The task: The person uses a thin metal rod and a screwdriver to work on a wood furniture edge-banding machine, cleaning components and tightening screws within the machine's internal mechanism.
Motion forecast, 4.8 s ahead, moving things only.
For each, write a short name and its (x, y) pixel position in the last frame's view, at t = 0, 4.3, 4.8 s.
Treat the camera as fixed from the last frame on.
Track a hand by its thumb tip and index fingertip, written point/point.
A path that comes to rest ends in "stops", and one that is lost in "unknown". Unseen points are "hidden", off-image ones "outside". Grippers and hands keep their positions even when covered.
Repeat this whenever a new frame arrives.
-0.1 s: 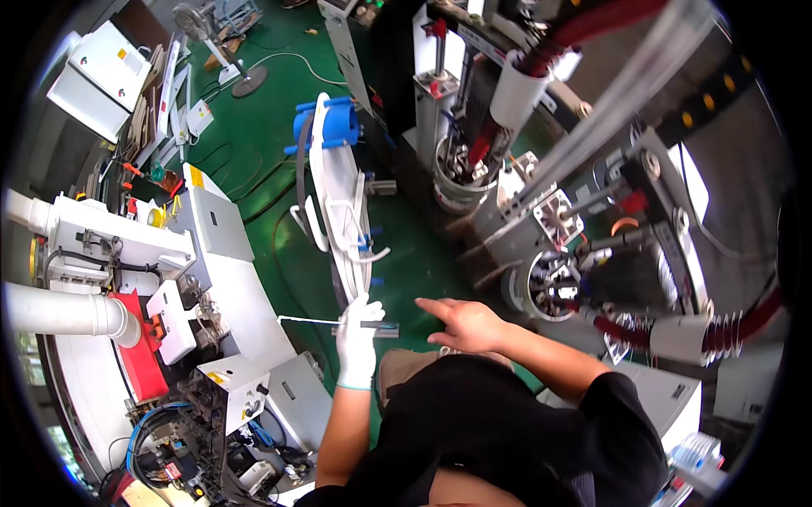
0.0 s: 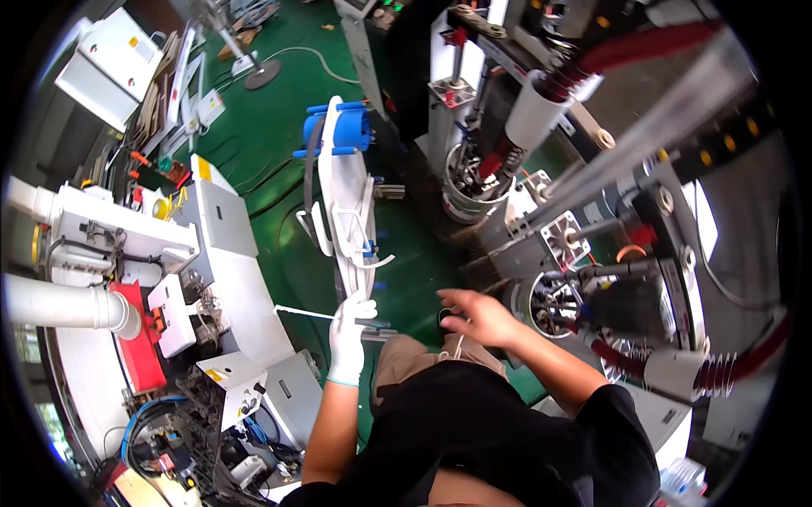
right hand: (445, 317)/(440, 285) (331, 6)/(357, 3) (334, 10)/(357, 6)

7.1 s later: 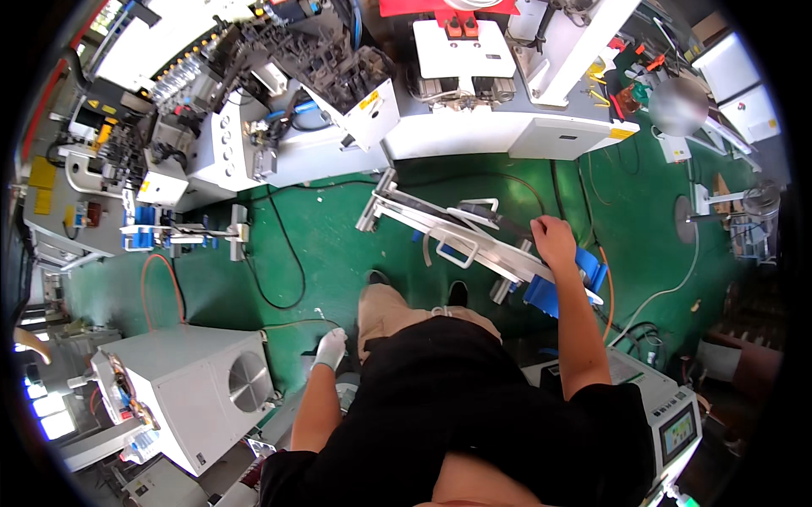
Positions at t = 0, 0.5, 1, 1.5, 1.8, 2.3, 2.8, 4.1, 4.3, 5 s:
long thin screwdriver with dark handle: (331, 326) (272, 300) (273, 177) (281, 97) (266, 49) (292, 26) (291, 30) (293, 29) (282, 31) (278, 28)
left hand: (340, 330)/(344, 336) (271, 288)/(283, 286) (275, 168)/(294, 170) (208, 88)/(205, 72) (217, 82)/(212, 62) (211, 88)/(209, 66) (208, 94)/(206, 71) (208, 92)/(206, 69) stops
right hand: (534, 223)/(538, 228) (428, 200)/(433, 185) (286, 204)/(290, 195) (273, 122)/(285, 112) (260, 67)/(270, 57) (293, 30)/(297, 28) (295, 32)/(295, 31) (292, 29)/(300, 28) (276, 34)/(287, 33) (272, 34)/(281, 34)

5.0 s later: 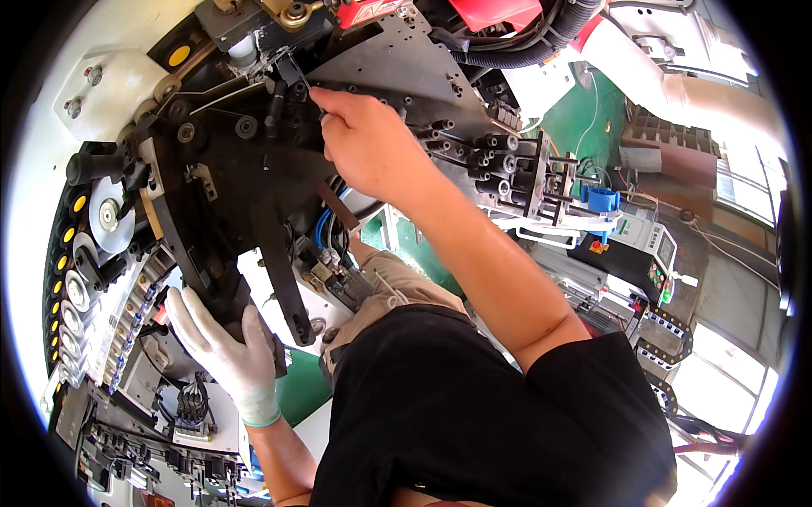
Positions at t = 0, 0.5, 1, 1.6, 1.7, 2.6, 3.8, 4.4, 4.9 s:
long thin screwdriver with dark handle: (312, 93) (289, 100) (301, 91) (314, 90) (317, 89) (345, 82) (330, 75) (348, 81) (340, 75)
right hand: (332, 120)/(318, 102) (300, 139)/(301, 124) (320, 115)/(309, 102) (342, 106)/(323, 96) (346, 105)/(326, 93) (384, 106)/(353, 90) (377, 99)/(332, 81) (384, 98)/(357, 88) (369, 92)/(340, 82)

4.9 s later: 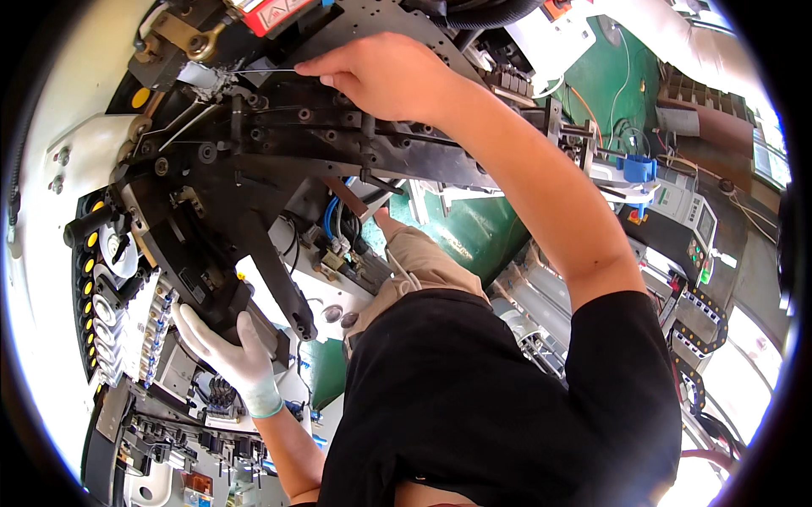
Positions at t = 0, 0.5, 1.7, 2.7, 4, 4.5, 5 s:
long thin screwdriver with dark handle: (302, 70) (306, 70) (310, 79) (313, 76) (309, 64) (316, 75) (344, 109)
right hand: (336, 81)/(306, 76) (336, 77)/(306, 74) (352, 96)/(321, 84) (346, 84)/(324, 75) (335, 67)/(317, 61) (338, 74)/(320, 75) (406, 139)/(380, 125)

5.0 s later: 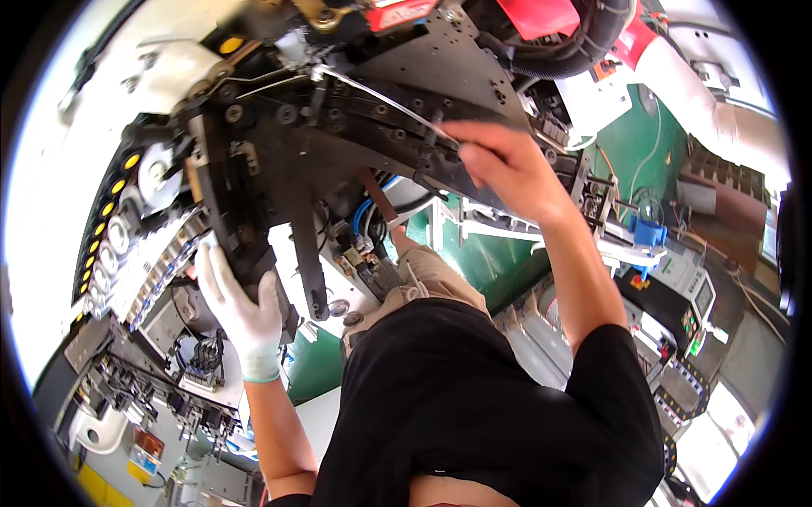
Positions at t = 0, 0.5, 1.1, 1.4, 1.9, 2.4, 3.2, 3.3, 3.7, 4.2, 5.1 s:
long thin screwdriver with dark handle: (412, 115) (349, 281) (375, 316) (358, 343) (362, 371) (284, 379) (317, 343) (316, 345) (332, 284) (390, 77) (405, 100)
left hand: (261, 278)/(214, 247) (334, 314)/(358, 292) (379, 335)/(379, 316) (359, 338)/(364, 324) (361, 357)/(362, 345) (279, 371)/(280, 347) (310, 334)/(318, 316) (309, 332)/(319, 314) (306, 282)/(315, 258) (267, 286)/(235, 263) (261, 294)/(232, 268)
right hand: (459, 154)/(438, 137) (386, 308)/(365, 294) (405, 296)/(395, 290) (384, 319)/(380, 309) (404, 348)/(400, 343) (458, 254)/(453, 253) (415, 185)/(409, 176) (410, 196)/(404, 184) (369, 312)/(349, 297) (430, 110)/(405, 85) (447, 150)/(434, 119)

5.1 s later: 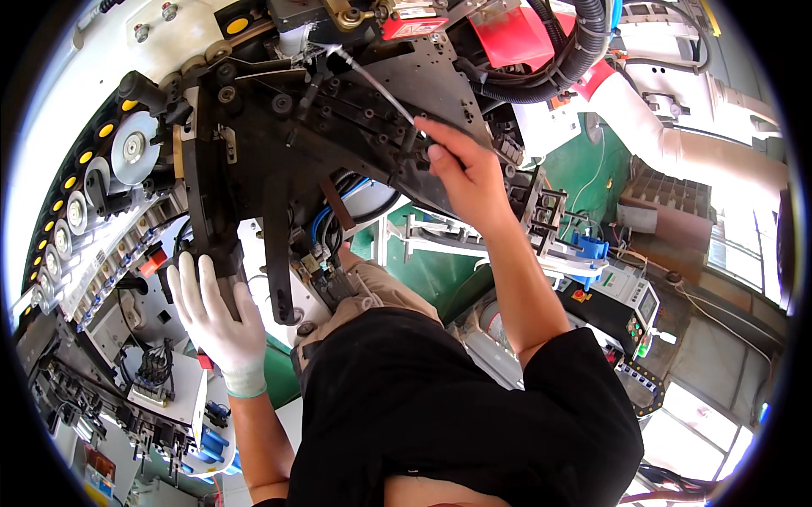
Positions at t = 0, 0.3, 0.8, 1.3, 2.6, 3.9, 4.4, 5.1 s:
long thin screwdriver with dark handle: (397, 106) (417, 137) (378, 227) (426, 139) (377, 85) (365, 89) stops
left hand: (228, 288)/(202, 255) (228, 282)/(202, 252) (259, 297)/(249, 265) (238, 284)/(209, 257) (230, 301)/(206, 273) stops
right hand: (429, 156)/(420, 127) (445, 195)/(446, 169) (412, 278)/(408, 254) (449, 177)/(439, 150) (400, 103)/(383, 93) (389, 105)/(372, 94) stops

